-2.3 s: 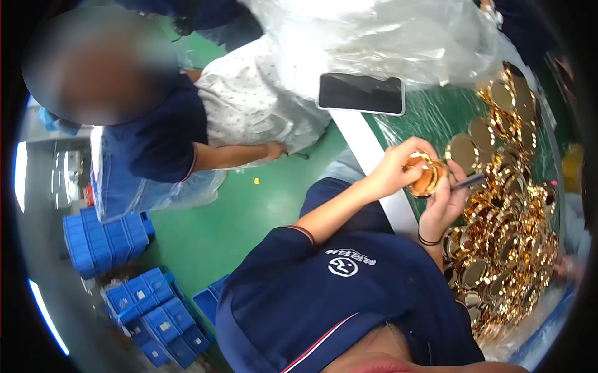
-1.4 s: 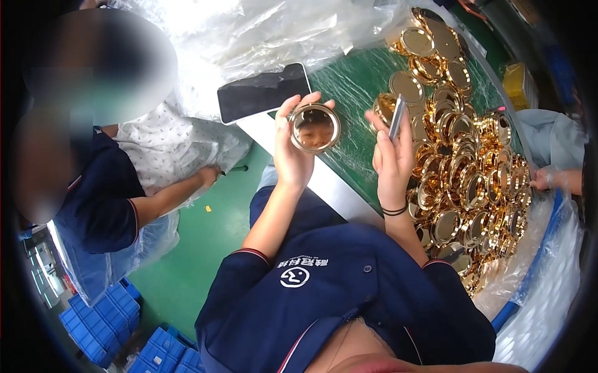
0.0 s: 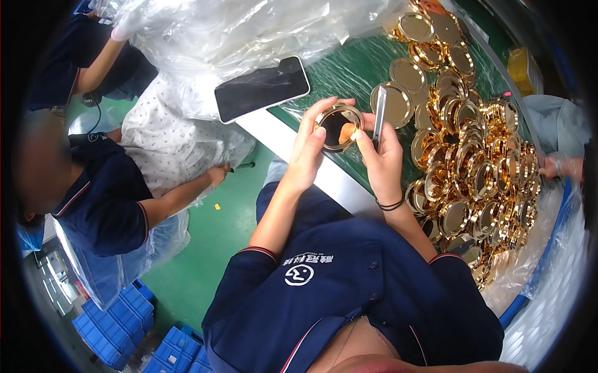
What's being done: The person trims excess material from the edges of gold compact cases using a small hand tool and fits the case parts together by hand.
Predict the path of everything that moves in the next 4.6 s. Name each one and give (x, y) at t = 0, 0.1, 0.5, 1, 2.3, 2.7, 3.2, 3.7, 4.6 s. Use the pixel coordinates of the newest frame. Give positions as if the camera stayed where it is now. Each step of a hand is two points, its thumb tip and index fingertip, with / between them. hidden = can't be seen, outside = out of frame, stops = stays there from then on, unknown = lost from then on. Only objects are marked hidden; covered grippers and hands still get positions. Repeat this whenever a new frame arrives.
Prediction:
round gold compact case: (338, 128) (339, 128) (341, 130) (342, 132) (326, 123) (342, 131) (342, 129) (355, 134) (356, 138)
left hand: (322, 129)/(334, 97) (323, 129)/(335, 99) (325, 128)/(334, 100) (325, 130)/(331, 104) (308, 122)/(309, 92) (331, 139)/(332, 102) (329, 135)/(329, 101) (346, 150)/(342, 103) (354, 159)/(347, 108)
right hand: (358, 133)/(359, 119) (359, 133)/(360, 119) (355, 134)/(359, 120) (357, 133)/(362, 123) (358, 137)/(355, 126) (352, 134)/(358, 130) (372, 130)/(362, 131) (353, 138)/(355, 128) (386, 126)/(364, 127)

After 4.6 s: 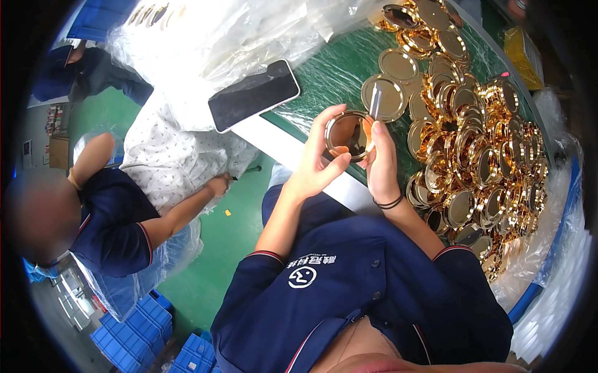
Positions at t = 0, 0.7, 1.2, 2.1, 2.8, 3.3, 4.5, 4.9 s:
round gold compact case: (349, 136) (350, 137) (350, 134) (340, 126) (344, 124) (350, 109) (353, 121) (357, 117)
slim metal trimming knife: (375, 106) (373, 107) (374, 102) (367, 111) (373, 111) (383, 96) (381, 107) (383, 106)
left hand: (350, 158)/(338, 106) (348, 158)/(337, 108) (354, 158)/(342, 104) (335, 130)/(329, 101) unknown
right hand: (378, 121)/(358, 123) (374, 125)/(357, 124) (370, 121)/(355, 116) (373, 120)/(351, 126) (374, 116)/(366, 128) (379, 114)/(372, 124) stops

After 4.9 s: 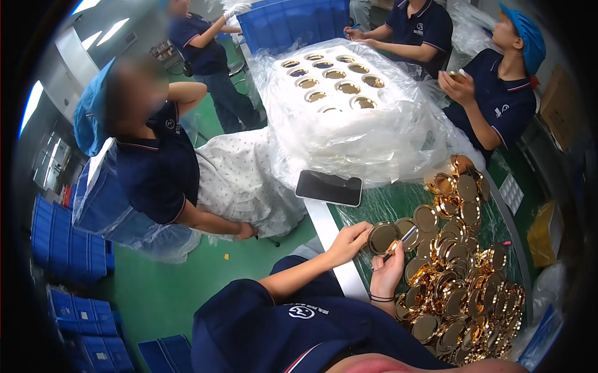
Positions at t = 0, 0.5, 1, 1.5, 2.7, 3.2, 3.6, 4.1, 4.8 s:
round gold compact case: (384, 239) (378, 240) (378, 240) (378, 241) (377, 241) (378, 243) (379, 244) (377, 246) (375, 248)
left hand: (370, 231)/(372, 236) (365, 222)/(366, 238) (365, 223)/(363, 240) (365, 225)/(367, 239) (364, 224)/(363, 239) (365, 227)/(363, 242) (367, 229)/(367, 242) (364, 231)/(369, 242) (365, 236)/(367, 248)

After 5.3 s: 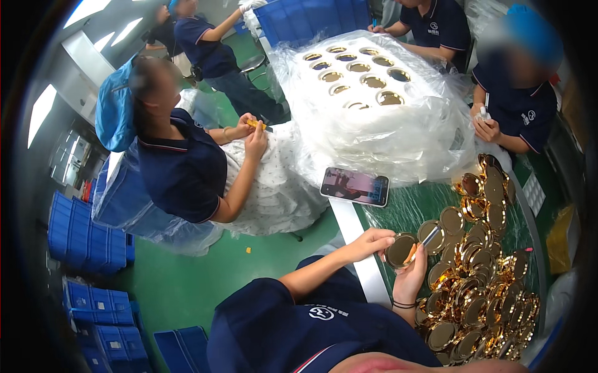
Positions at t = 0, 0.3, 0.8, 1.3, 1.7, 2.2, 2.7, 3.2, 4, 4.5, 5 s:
round gold compact case: (401, 251) (402, 250) (402, 251) (392, 249) (384, 250) (392, 251) (393, 249) (391, 249) (401, 250) (403, 238) (405, 238)
slim metal trimming knife: (428, 240) (428, 239) (428, 240) (420, 240) (411, 240) (420, 241) (419, 239) (417, 240) (434, 243) stops
left hand: (392, 240)/(391, 251) (394, 235)/(390, 248) (392, 239)/(393, 249) (383, 236)/(384, 246) (375, 235)/(388, 239) (383, 237)/(388, 245) (384, 236)/(395, 232) (383, 237)/(394, 231) (391, 245)/(403, 228) (388, 244)/(397, 216) (390, 243)/(399, 216)
right hand: (423, 246)/(414, 241) (425, 247)/(414, 242) (424, 248)/(415, 243) (414, 247)/(405, 245) (404, 248)/(396, 244) (412, 248)/(405, 242) (411, 247)/(405, 240) (411, 248)/(404, 241) (424, 248)/(419, 241) (417, 250)/(418, 241) (418, 250)/(419, 242)

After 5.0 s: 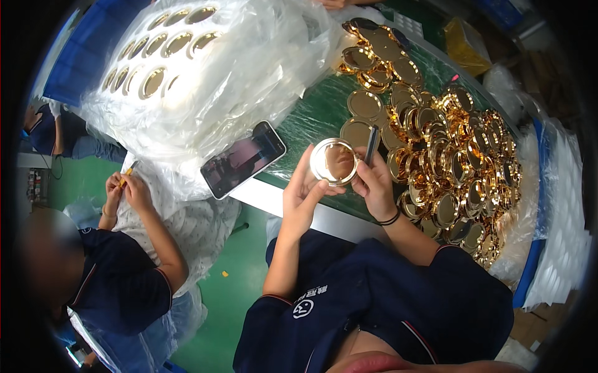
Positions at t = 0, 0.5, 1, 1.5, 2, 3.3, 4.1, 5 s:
round gold compact case: (335, 162) (335, 164) (336, 168) stops
left hand: (325, 180)/(309, 146) (312, 175)/(310, 150) (313, 176)/(312, 156) (304, 175)/(317, 154) (314, 178)/(318, 158) (304, 175)/(315, 154) (310, 176)/(312, 153) (320, 179)/(315, 150)

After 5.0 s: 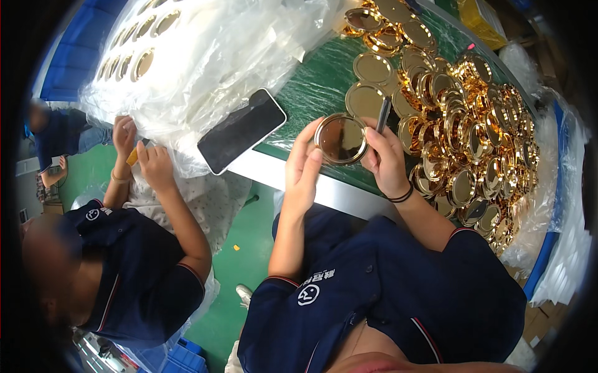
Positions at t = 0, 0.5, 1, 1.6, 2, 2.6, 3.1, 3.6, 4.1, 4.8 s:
left hand: (323, 150)/(317, 118) (331, 156)/(314, 116) (318, 149)/(309, 118) (334, 160)/(316, 118) (327, 153)/(317, 121) (317, 148)/(305, 116) (329, 160)/(315, 118) (332, 163)/(313, 116) (322, 148)/(327, 121) (344, 174)/(314, 111)

